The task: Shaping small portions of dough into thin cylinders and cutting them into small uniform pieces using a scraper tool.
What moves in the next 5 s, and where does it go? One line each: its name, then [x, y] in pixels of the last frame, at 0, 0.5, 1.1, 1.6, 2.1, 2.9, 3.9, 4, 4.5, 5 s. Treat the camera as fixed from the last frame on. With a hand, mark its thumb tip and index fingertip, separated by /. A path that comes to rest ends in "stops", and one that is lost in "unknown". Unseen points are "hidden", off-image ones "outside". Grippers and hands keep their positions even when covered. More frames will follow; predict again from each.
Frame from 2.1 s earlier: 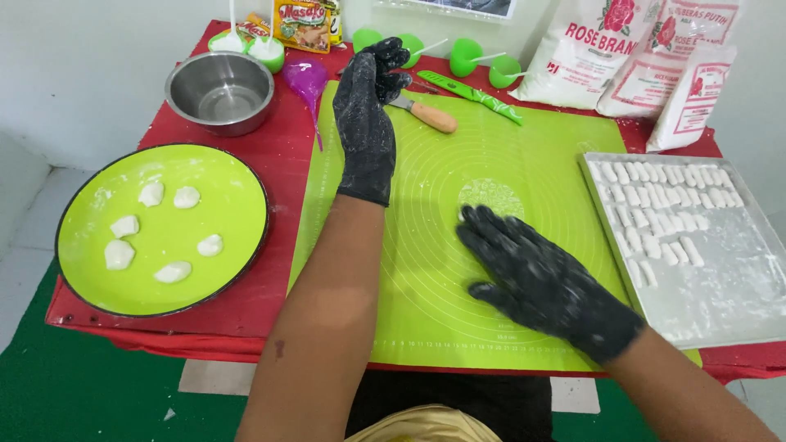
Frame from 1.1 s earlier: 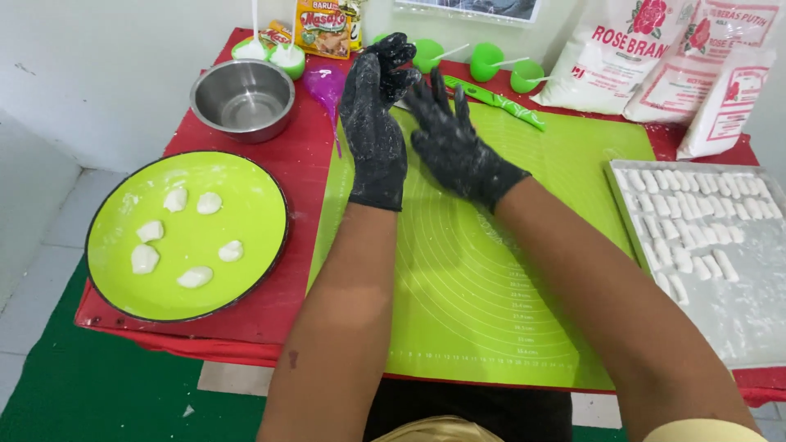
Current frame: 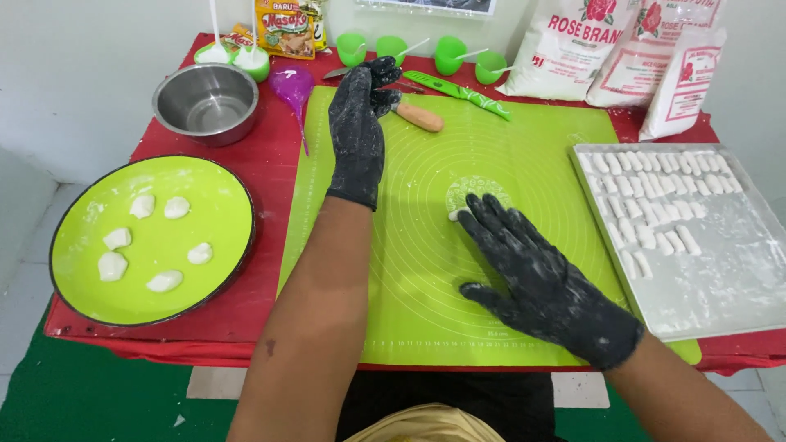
white dough cylinder: [458, 214] [441, 195] [421, 173] [460, 203] hidden hidden hidden [492, 231] [466, 211] [444, 195]
left hand: [358, 74]/[383, 63] [354, 71]/[373, 58] [327, 59]/[349, 37] [340, 63]/[363, 44] [338, 65]/[361, 46] [322, 57]/[344, 36] [355, 70]/[378, 58] [353, 70]/[378, 58] [348, 67]/[370, 53] [321, 54]/[341, 32]
right hand: [463, 281]/[462, 211] [394, 188]/[390, 136] [388, 122]/[383, 67] [468, 284]/[459, 227] [426, 234]/[417, 173] [395, 201]/[378, 151] [482, 296]/[470, 231] [503, 308]/[487, 245] [456, 259]/[440, 200] [382, 123]/[371, 98]

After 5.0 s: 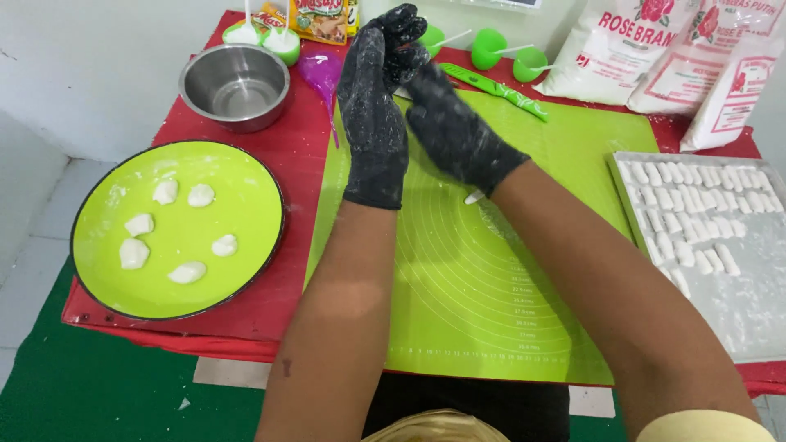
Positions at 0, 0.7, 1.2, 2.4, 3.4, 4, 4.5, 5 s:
white dough cylinder: [475, 196] [510, 225] [505, 234] hidden [513, 220] stops
left hand: [373, 41]/[397, 18] [388, 48]/[413, 26] [387, 49]/[415, 28] [386, 49]/[414, 26] [338, 48]/[349, 18] [360, 66]/[357, 23] [405, 57]/[423, 42] [387, 76]/[392, 56]
right hand: [420, 117]/[410, 90] [528, 303]/[520, 239] [493, 267]/[491, 197] [514, 293]/[504, 228] [489, 110]/[490, 84] [495, 98]/[496, 78] [445, 99]/[446, 87] [560, 39]/[567, 21]

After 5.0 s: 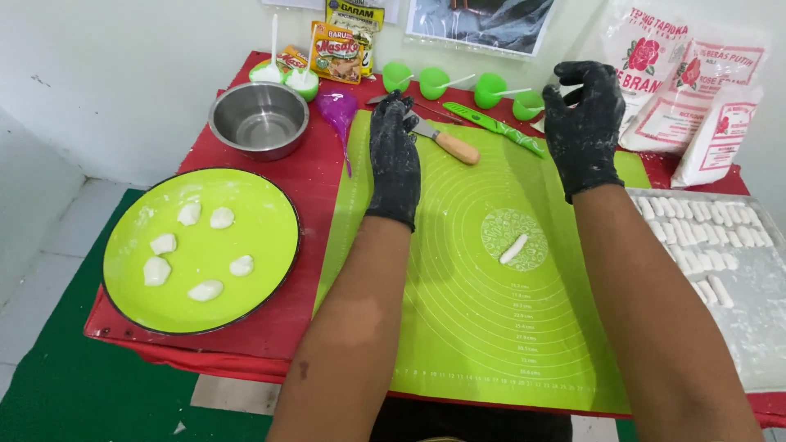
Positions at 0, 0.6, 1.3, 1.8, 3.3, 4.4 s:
small white plastic spoon: [510, 92] [504, 88] [529, 159] [537, 188] [555, 197] [556, 219]
left hand: [395, 114]/[401, 96] [381, 105]/[384, 88] [519, 161]/[513, 136] [535, 185]/[533, 179] [496, 123]/[493, 118] [407, 87]/[422, 119]
right hand: [553, 86]/[559, 71] [533, 86]/[516, 78] [565, 164]/[562, 154] [544, 192]/[543, 184] [559, 202]/[560, 197] [559, 224]/[566, 226]

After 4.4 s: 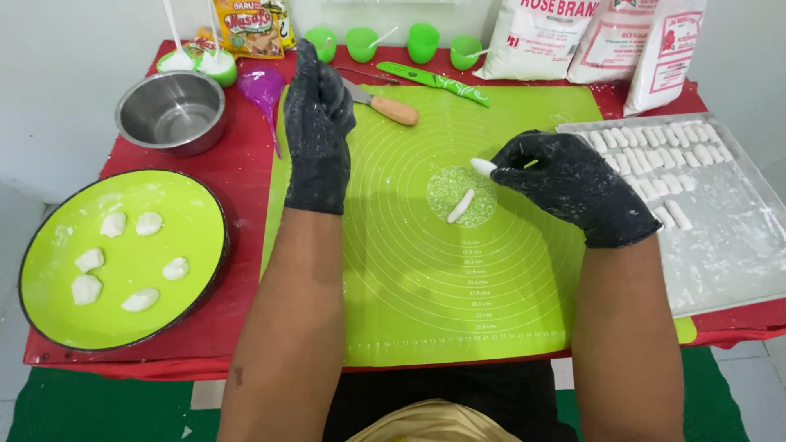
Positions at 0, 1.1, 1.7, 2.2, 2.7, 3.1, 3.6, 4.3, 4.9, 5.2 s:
small white plastic spoon: [489, 168] [482, 189] [480, 190] [484, 173] [459, 158] [454, 159] stops
tiny dough scrap: hidden hidden hidden hidden hidden hidden [156, 90] [151, 137] [147, 135] [145, 134]
left hand: [300, 50]/[326, 83] [363, 88]/[356, 43] [355, 82]/[358, 40] [345, 67]/[368, 44] [460, 142]/[458, 113] [453, 138]/[455, 129] [144, 101]/[148, 82] [121, 132]/[137, 144] [84, 137]/[110, 144] [97, 147]/[106, 123]
right hand: [492, 173]/[500, 174] [499, 191]/[486, 189] [489, 185]/[501, 196] [493, 167]/[493, 169] [470, 162]/[465, 155] [467, 160]/[462, 160] [472, 160]/[468, 151] stops

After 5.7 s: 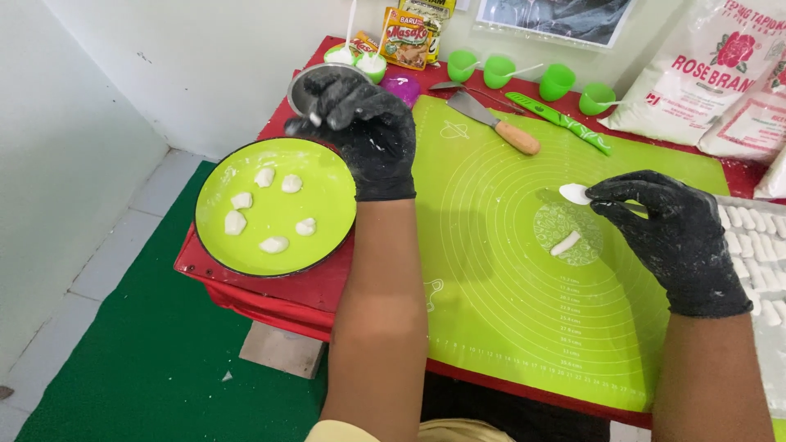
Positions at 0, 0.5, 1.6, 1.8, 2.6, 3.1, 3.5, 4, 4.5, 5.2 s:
small white plastic spoon: [582, 195] [581, 195] [393, 108] [344, 147] [601, 139] [614, 253] [575, 247] [567, 249] [561, 250] [554, 251]
tiny dough scrap: [314, 119] [302, 111] hidden hidden [338, 194] stops
left hand: [292, 118]/[310, 91] [291, 118]/[323, 110] [377, 65]/[396, 26] [362, 78]/[387, 43] [423, 61]/[481, 38] [533, 97]/[580, 109] [529, 99]/[574, 110] [530, 100]/[572, 110] [532, 101]/[574, 111] [535, 100]/[578, 110]
right hand: [600, 201]/[598, 192] [596, 201]/[594, 191] [368, 108]/[358, 99] [344, 144]/[325, 130] [556, 151]/[570, 95] [621, 256]/[612, 238] [579, 253]/[584, 240] [576, 260]/[574, 240] [571, 263]/[568, 242] [570, 259]/[563, 246]

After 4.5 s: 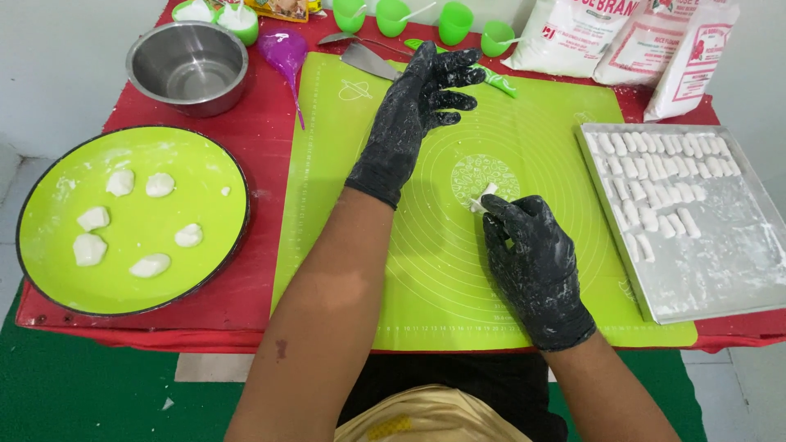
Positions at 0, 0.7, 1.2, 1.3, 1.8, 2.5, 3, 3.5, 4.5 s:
small white plastic spoon: [483, 209] [476, 211] [516, 189] [515, 191] [527, 184] [521, 205] [504, 128] [505, 163] hidden
tiny dough scrap: hidden [468, 209] [503, 180] [493, 170] [436, 111] [336, 7] hidden hidden [188, 204]
left hand: [427, 47]/[473, 55] [428, 46]/[477, 53] [524, 165]/[525, 147] [523, 182]/[522, 162] [502, 170]/[507, 150] [331, 24]/outside [429, 75]/[429, 26] [445, 77]/[474, 78] [368, 44]/outside
right hand: [494, 221]/[488, 200] [491, 218]/[483, 205] [522, 196]/[528, 179] [522, 197]/[529, 179] [528, 193]/[537, 180] [526, 202]/[528, 191] [529, 114]/[526, 88] [454, 91]/[456, 60] [343, 83]/[306, 52]

